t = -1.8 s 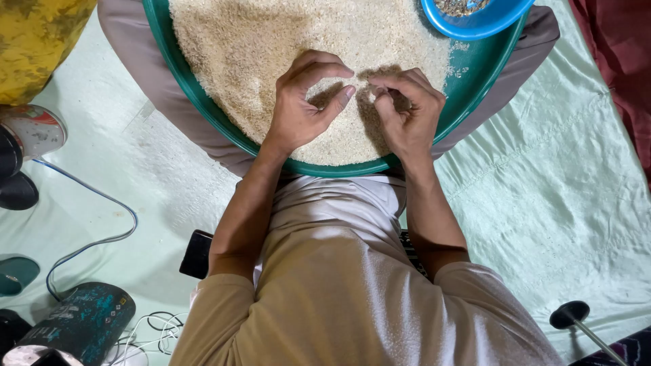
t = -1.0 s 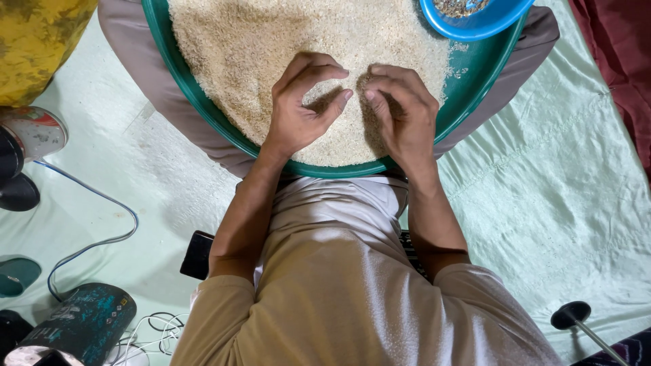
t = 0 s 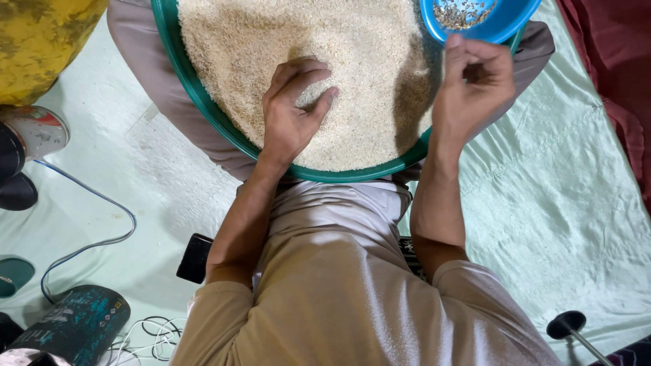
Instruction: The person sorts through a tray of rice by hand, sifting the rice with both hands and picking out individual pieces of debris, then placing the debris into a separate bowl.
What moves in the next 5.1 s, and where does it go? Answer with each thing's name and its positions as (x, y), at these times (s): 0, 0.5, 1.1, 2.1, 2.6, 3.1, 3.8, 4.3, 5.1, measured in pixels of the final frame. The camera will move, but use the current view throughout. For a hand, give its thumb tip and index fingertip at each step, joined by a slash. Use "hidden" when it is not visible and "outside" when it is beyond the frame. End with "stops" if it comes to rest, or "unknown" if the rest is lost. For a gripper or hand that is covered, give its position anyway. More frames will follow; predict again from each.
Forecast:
left hand: (337, 86)/(330, 73) (329, 89)/(325, 63) (310, 85)/(315, 60) (322, 90)/(318, 56) (303, 77)/(286, 42) (289, 51)/(302, 22) (290, 50)/(318, 31) (302, 55)/(323, 37) (346, 73)/(343, 51)
right hand: (455, 40)/(461, 50) (346, 82)/(344, 67) (354, 82)/(353, 66) (373, 79)/(368, 67) (387, 65)/(392, 53) (371, 47)/(356, 43) (367, 52)/(360, 45) (373, 53)/(359, 46) (368, 82)/(368, 63)

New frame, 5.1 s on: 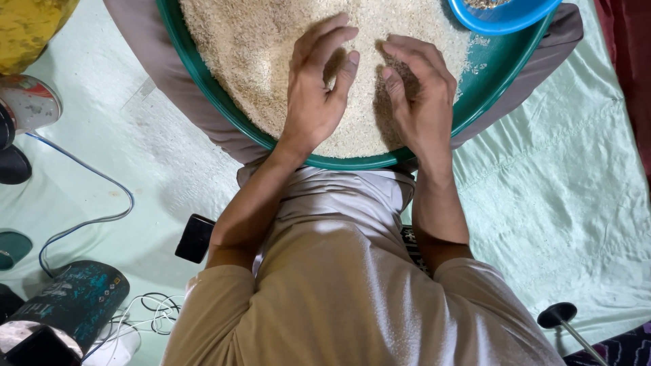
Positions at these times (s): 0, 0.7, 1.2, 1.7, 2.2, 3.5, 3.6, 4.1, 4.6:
handful of white rice: hidden hidden hidden hidden hidden hidden (386, 73) (393, 74) (404, 71)
left hand: (356, 54)/(355, 30) (363, 75)/(360, 52) (364, 76)/(359, 52) (366, 75)/(361, 53) (386, 90)/(385, 70) (364, 80)/(373, 46) (360, 81)/(375, 49) (352, 76)/(370, 50) (343, 72)/(357, 47)
right hand: (381, 66)/(383, 45) (373, 76)/(376, 69) (377, 71)/(378, 73) (401, 71)/(398, 72) (405, 87)/(403, 81) (399, 58)/(387, 50) (403, 58)/(389, 51) (430, 59)/(397, 49) (445, 45)/(408, 40)

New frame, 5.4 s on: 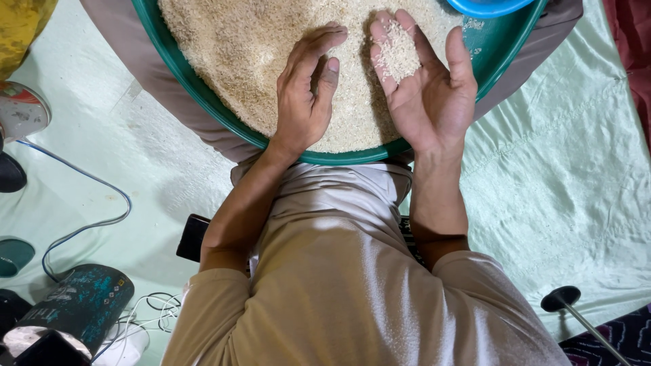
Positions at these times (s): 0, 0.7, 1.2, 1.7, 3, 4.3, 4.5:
left hand: (332, 62)/(344, 37) (341, 61)/(346, 35) (317, 62)/(309, 28) (298, 79)/(291, 50) (316, 60)/(325, 30) (317, 63)/(320, 34) (314, 63)/(317, 41)
right hand: (457, 31)/(400, 16) (444, 39)/(391, 24) (377, 72)/(375, 40) (397, 67)/(401, 39) (402, 34)/(359, 29) (388, 45)/(362, 36) (383, 49)/(362, 39)

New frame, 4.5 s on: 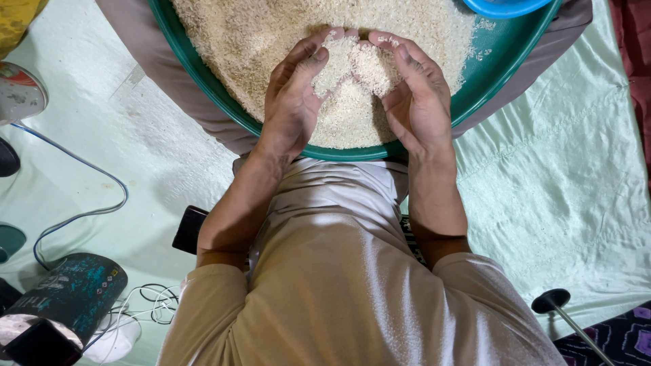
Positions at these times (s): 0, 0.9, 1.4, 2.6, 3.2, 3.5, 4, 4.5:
handful of white rice: (355, 64) (340, 62) (328, 65) (329, 70) (338, 66) (348, 63) (368, 61) (366, 65)
left hand: (325, 59)/(327, 37) (332, 53)/(325, 36) (324, 48)/(321, 40) (324, 54)/(326, 46) (334, 46)/(339, 45) (340, 43)/(348, 42) (357, 45)/(360, 33) (362, 47)/(367, 38)
right hand: (396, 48)/(375, 37) (375, 51)/(372, 38) (356, 72)/(357, 58) (347, 68)/(351, 65) (371, 63)/(368, 66) (415, 41)/(410, 49) outside/(495, 4) (387, 57)/(388, 51)

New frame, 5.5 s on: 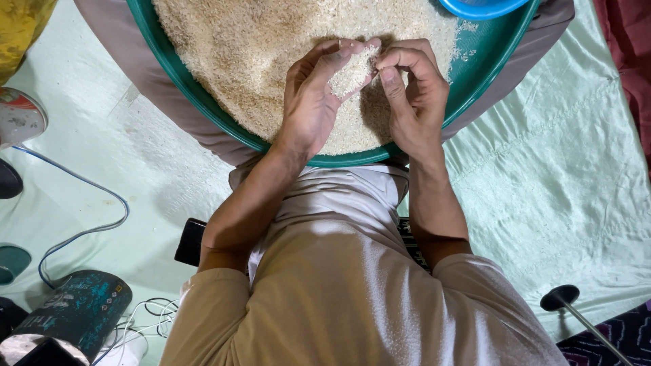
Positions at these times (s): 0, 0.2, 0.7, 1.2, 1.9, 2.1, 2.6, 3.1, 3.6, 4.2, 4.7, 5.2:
handful of white rice: (351, 72) (352, 72) (350, 72) (351, 74) (336, 67) (320, 64) hidden hidden hidden hidden hidden hidden
left hand: (347, 58)/(352, 48) (348, 56)/(353, 48) (347, 56)/(352, 48) (345, 60)/(351, 49) (309, 44)/(339, 25) (269, 38)/(319, 8) (282, 88)/(259, 31) (271, 101)/(243, 71) (280, 101)/(264, 65) (316, 98)/(300, 56) (333, 105)/(325, 62) (315, 35)/(313, 15)
right hand: (386, 70)/(378, 64) (383, 70)/(378, 64) (381, 68)/(377, 62) (378, 76)/(376, 70) outside (367, 35)/(373, 25) (288, 103)/(284, 64) (259, 134)/(242, 82) (270, 116)/(278, 80) (305, 92)/(306, 71) (325, 102)/(328, 80) (320, 26)/(349, 35)

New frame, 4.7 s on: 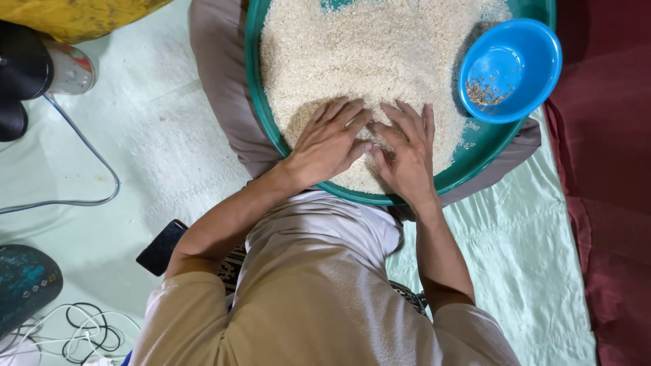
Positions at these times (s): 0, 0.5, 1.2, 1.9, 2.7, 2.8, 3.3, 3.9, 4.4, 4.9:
left hand: (369, 148)/(371, 117) (374, 95)/(376, 82) (369, 91)/(377, 84) (372, 92)/(378, 84) (385, 100)/(385, 88) (383, 98)/(382, 88) (366, 106)/(349, 114) (382, 109)/(388, 96) (385, 109)/(387, 99) (382, 107)/(386, 102)
right hand: (365, 143)/(371, 129) (382, 90)/(398, 103) (381, 86)/(388, 83) (406, 100)/(406, 102) (442, 110)/(445, 109) (476, 105)/(479, 100) (419, 110)/(434, 132) (395, 109)/(397, 100) stops

